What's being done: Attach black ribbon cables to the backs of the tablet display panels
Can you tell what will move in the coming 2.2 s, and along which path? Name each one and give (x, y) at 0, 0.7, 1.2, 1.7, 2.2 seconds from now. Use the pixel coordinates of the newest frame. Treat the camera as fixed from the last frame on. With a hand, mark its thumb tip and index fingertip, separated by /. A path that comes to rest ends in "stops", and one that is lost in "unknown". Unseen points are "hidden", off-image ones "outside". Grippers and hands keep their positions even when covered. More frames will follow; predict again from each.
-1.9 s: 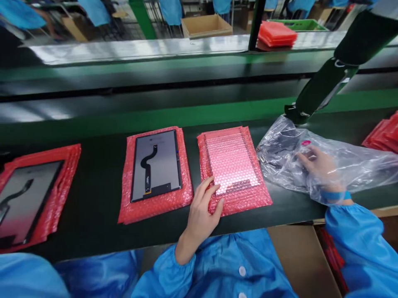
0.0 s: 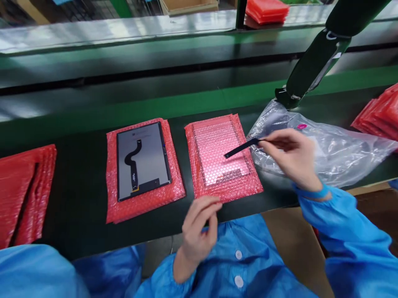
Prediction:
black ribbon cable: (255, 142) (234, 139) stops
left hand: (211, 208)/(222, 205) (228, 220)/(223, 209) (235, 222)/(236, 203) (229, 206)/(238, 201) (232, 207)/(227, 198)
right hand: (268, 145)/(270, 136) (234, 138)/(235, 138) (237, 138)/(236, 135) (237, 139)/(238, 135) (235, 139)/(234, 137)

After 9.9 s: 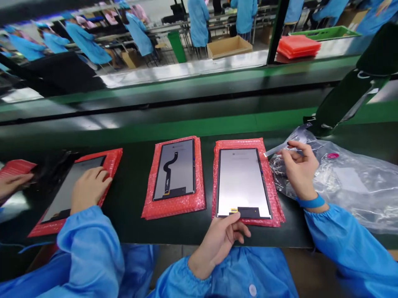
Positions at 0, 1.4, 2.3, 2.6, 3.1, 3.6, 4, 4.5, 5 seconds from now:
black ribbon cable: (280, 148) (268, 153) (251, 172) (248, 173) (249, 176) (248, 176) (246, 177) (240, 178) (236, 178)
right hand: (282, 150)/(288, 145) (258, 167)/(260, 169) (241, 204)/(250, 205) (246, 208)/(252, 208) (244, 210)/(250, 213) (243, 209)/(249, 214) (244, 210)/(250, 215) (246, 214)/(250, 219) (246, 212)/(248, 219)

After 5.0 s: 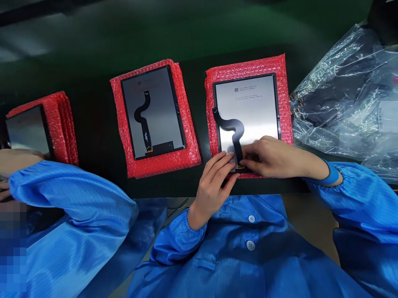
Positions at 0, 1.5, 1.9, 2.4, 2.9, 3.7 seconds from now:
red bubble wrap sleeve: (248, 116) (248, 116) (248, 116) (248, 116) (248, 116) (251, 125)
left hand: (237, 174)/(238, 165) (235, 176)/(239, 168) (234, 177)/(241, 168) (239, 184)/(242, 167) (238, 182)/(236, 163) (224, 136)/(215, 146)
right hand: (245, 162)/(247, 168) (244, 162)/(247, 167) (244, 161)/(247, 169) (245, 161)/(247, 169) (244, 140)/(245, 147) (266, 110)/(264, 98)

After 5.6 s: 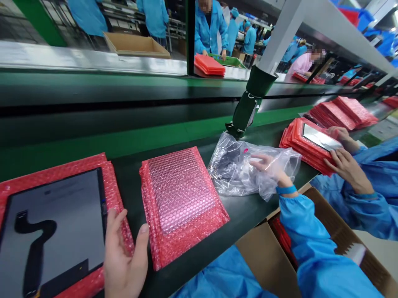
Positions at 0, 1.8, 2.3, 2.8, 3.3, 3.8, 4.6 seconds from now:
black ribbon cable: hidden (285, 174) (318, 167) (193, 186) (196, 192) (195, 194) (200, 163)
left hand: (146, 221)/(129, 207) (177, 229)/(176, 207) (169, 234)/(172, 210) (210, 256)/(211, 236) (204, 270)/(203, 244) (204, 261)/(206, 237) (209, 250)/(216, 235)

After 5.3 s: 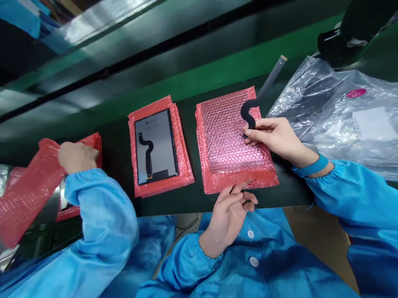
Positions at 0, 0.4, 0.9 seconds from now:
left hand: (245, 195)/(242, 194) (237, 182)/(238, 189) unknown
right hand: (241, 133)/(243, 132) (243, 131)/(244, 131) (245, 126)/(246, 129)

